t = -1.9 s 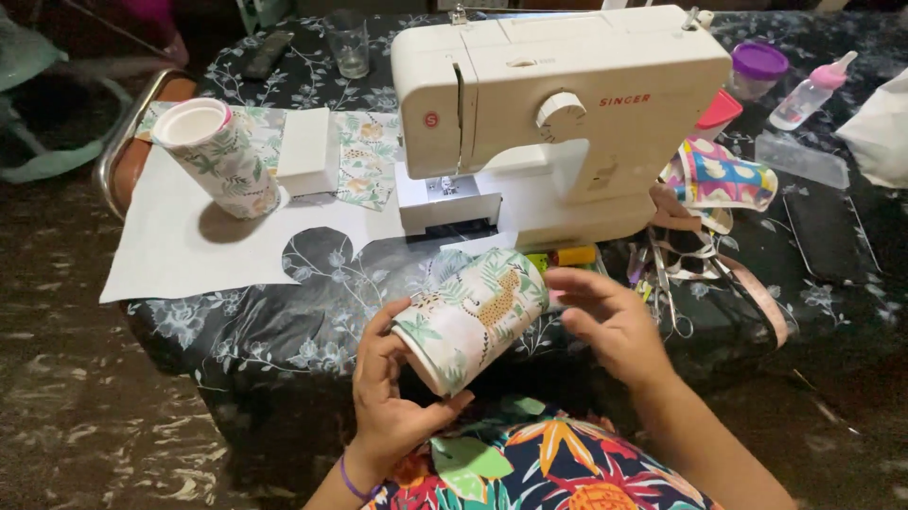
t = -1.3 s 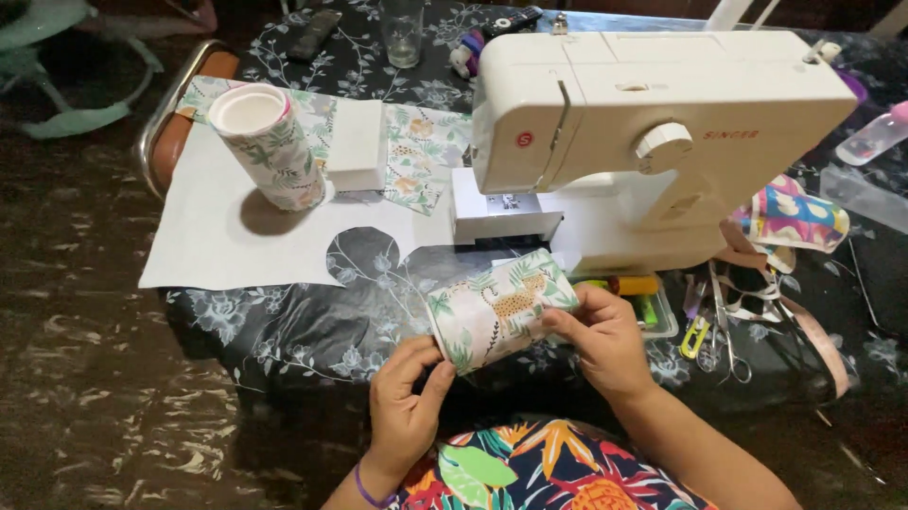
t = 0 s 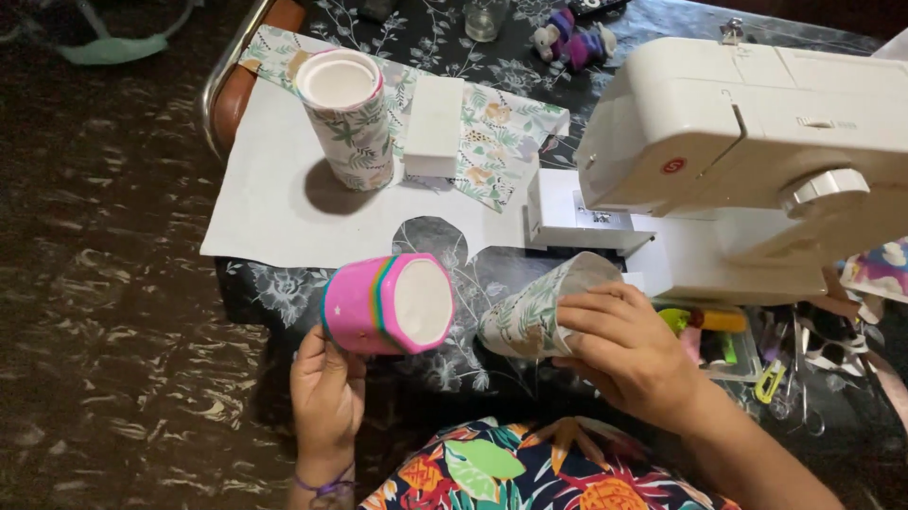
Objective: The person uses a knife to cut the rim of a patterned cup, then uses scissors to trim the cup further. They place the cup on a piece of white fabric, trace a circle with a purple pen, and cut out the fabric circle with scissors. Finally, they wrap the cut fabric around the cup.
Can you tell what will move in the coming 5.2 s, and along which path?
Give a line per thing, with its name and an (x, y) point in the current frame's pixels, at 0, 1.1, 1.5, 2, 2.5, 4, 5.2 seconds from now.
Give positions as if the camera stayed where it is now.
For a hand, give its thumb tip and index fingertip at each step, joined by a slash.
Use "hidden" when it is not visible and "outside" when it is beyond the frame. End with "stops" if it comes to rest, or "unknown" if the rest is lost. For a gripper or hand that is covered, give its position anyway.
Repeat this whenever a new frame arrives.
pink cup with teal rim: (387, 305) (317, 306) (334, 292) (307, 273) (314, 220) (328, 191) (331, 224)
jungle-print fabric cup sleeve: (542, 309) (490, 173) (523, 172) (549, 193) stops
round fabric cutout: (578, 316) (578, 316) (578, 316) (563, 310) (565, 316) (472, 343) (437, 300)
left hand: (334, 339)/(344, 310) (267, 357)/(268, 337) (295, 334)/(299, 325) (300, 305)/(300, 301) (307, 231)/(314, 217) (359, 221)/(350, 204) (404, 301)/(397, 282)
right hand: (554, 361)/(562, 341) (497, 191)/(493, 192) (528, 219)/(520, 220) (600, 311)/(584, 293) (596, 314)/(580, 298) (484, 326)/(481, 313) (456, 324)/(448, 328)

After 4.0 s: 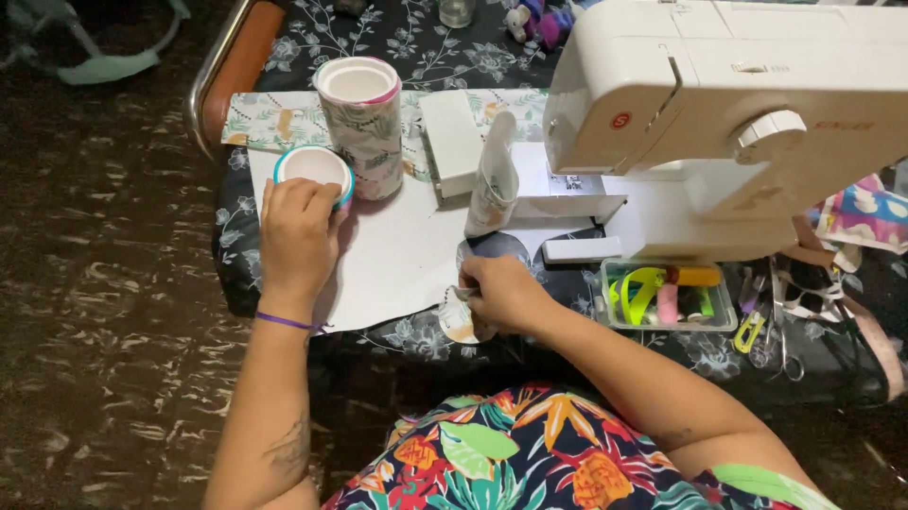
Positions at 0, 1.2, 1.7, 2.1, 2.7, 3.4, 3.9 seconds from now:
pink cup with teal rim: (315, 181) (322, 207) stops
round fabric cutout: (461, 316) (424, 274) (439, 278) (443, 275) stops
left hand: (346, 207)/(336, 192) (390, 275)/(381, 258) (441, 311)/(437, 294) (443, 307)/(438, 294) stops
right hand: (472, 300)/(469, 288) (444, 298)/(437, 303) (469, 315)/(464, 309) (499, 322)/(494, 314) stops

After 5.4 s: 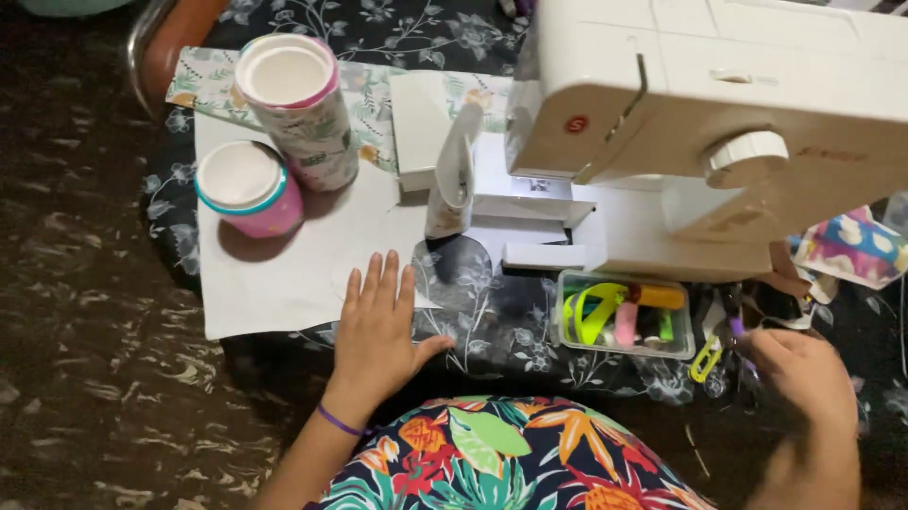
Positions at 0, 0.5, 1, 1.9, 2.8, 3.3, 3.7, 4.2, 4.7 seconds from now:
round fabric cutout: hidden hidden hidden hidden hidden hidden (373, 271) (368, 297) (373, 294)
purple pen: (741, 340) (600, 331) (323, 242) (328, 255) (340, 249) (357, 242) (372, 243) (389, 250) (401, 267)
left hand: (454, 343)/(410, 269) (452, 334)/(377, 271) (440, 349)/(388, 310) (430, 345)/(386, 308) (436, 347)/(381, 301) (437, 348)/(377, 306) (438, 349)/(377, 290) (364, 295)/(370, 287) (359, 302)/(371, 284)
right hand: (749, 340)/(756, 371) (557, 343)/(567, 324) (312, 239)/(323, 243) (315, 253)/(324, 257) (329, 245)/(339, 248) (344, 236)/(357, 239) (358, 236)/(370, 240) (374, 243)/(386, 246) (381, 264)/(393, 267)

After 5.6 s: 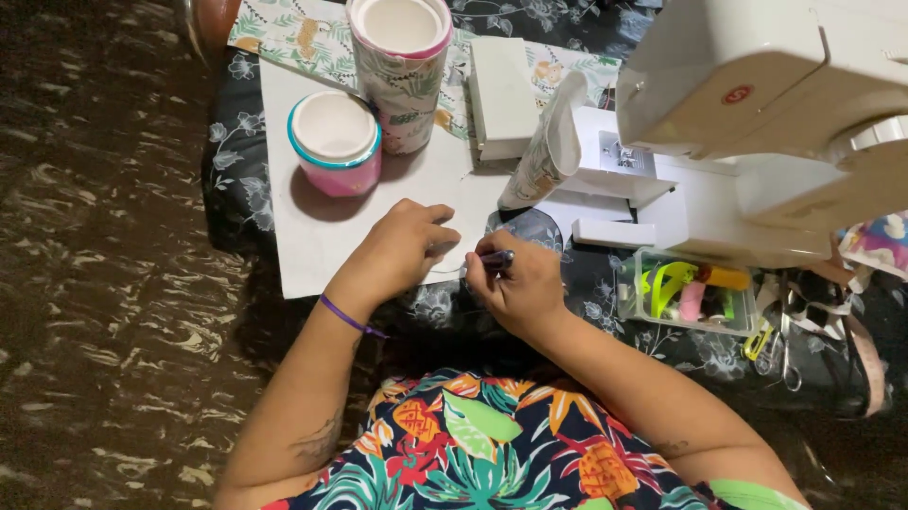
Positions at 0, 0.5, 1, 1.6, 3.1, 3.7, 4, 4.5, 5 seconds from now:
round fabric cutout: (450, 258) (436, 263) (460, 254) (426, 241) (433, 244) (515, 252) (575, 280) stops
purple pen: (491, 259) (460, 259) (508, 220) (440, 234) (468, 194) (556, 228) (510, 214) (464, 221) (463, 225)
left hand: (436, 256)/(449, 249) (435, 255)/(452, 245) (438, 248)/(451, 246) (523, 337)/(504, 319) (535, 329)/(495, 304) (546, 316)/(546, 290) (552, 345)/(552, 337) (440, 308)/(428, 288) (439, 307)/(426, 285)
right hand: (471, 254)/(481, 258) (443, 256)/(453, 263) (487, 209)/(488, 218) (416, 242)/(431, 246) (451, 186)/(454, 187) (537, 227)/(534, 210) (510, 218)/(501, 205) (463, 225)/(452, 215) (462, 228)/(453, 219)

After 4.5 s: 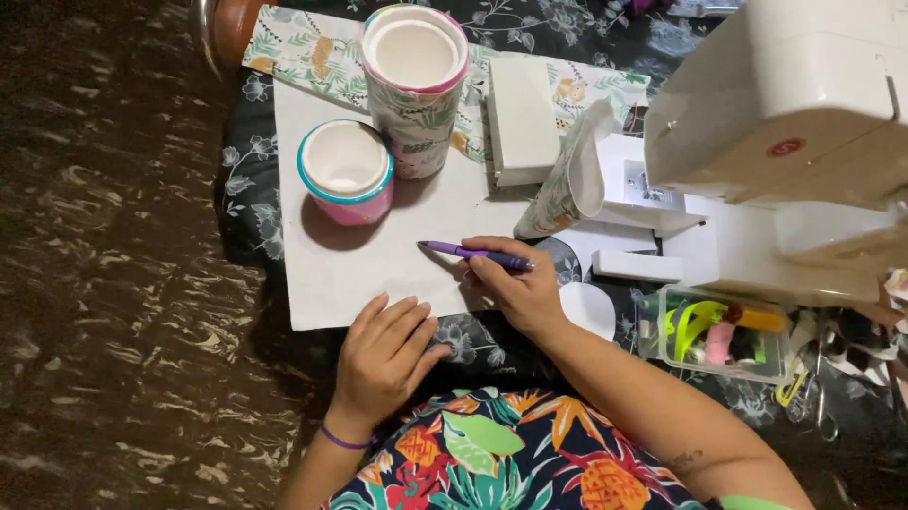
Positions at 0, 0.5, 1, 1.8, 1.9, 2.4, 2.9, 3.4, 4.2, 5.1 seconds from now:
purple pen: (475, 254) (475, 257) (473, 265) (479, 275) (482, 278) (488, 281) (496, 284) (503, 288) (526, 284) (550, 266)
left hand: (448, 345)/(436, 324) (447, 344)/(433, 321) (448, 343)/(435, 319) (441, 349)/(425, 327) (441, 349)/(425, 329) (441, 350)/(425, 330) (442, 350)/(426, 328) (448, 351)/(433, 329) (459, 353)/(449, 333) (483, 352)/(471, 331)
right hand: (475, 259)/(464, 246) (473, 261)/(464, 250) (469, 268)/(462, 258) (470, 277)/(462, 270) (477, 277)/(467, 271) (483, 279)/(473, 275) (493, 279)/(484, 275) (499, 283)/(490, 281) (524, 281)/(512, 284) (547, 258)/(539, 268)

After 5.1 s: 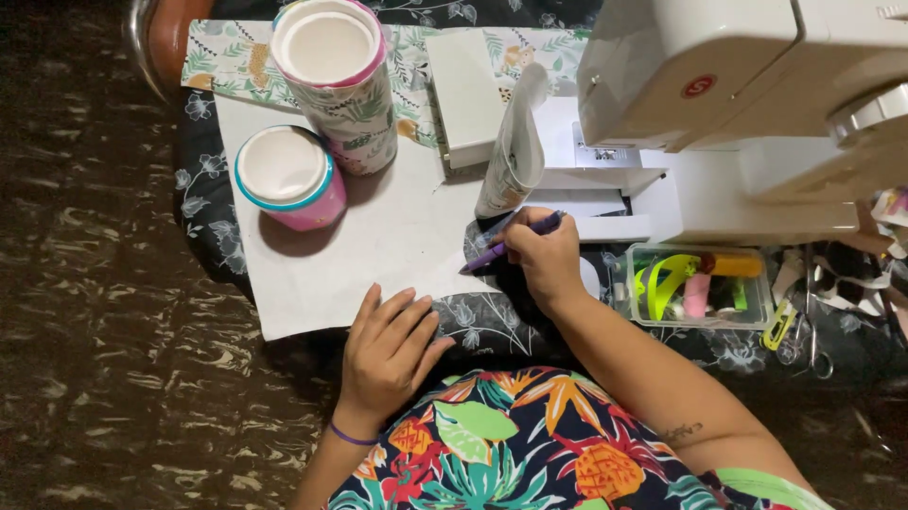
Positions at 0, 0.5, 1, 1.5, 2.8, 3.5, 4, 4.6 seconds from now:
purple pen: (512, 242) (515, 232) (511, 224) (501, 224) (425, 242) (437, 235) (443, 231) (460, 225)
left hand: (452, 338)/(436, 319) (485, 333)/(477, 309) (483, 331)/(475, 310) (481, 332)/(473, 310) (477, 333)/(462, 322) (477, 333)/(465, 316) stops
right hand: (507, 235)/(502, 246) (511, 227)/(505, 231) (507, 219)/(502, 220) (499, 222)/(495, 220) (420, 243)/(414, 235) (430, 237)/(425, 234) (434, 232)/(428, 228) (455, 224)/(449, 219)

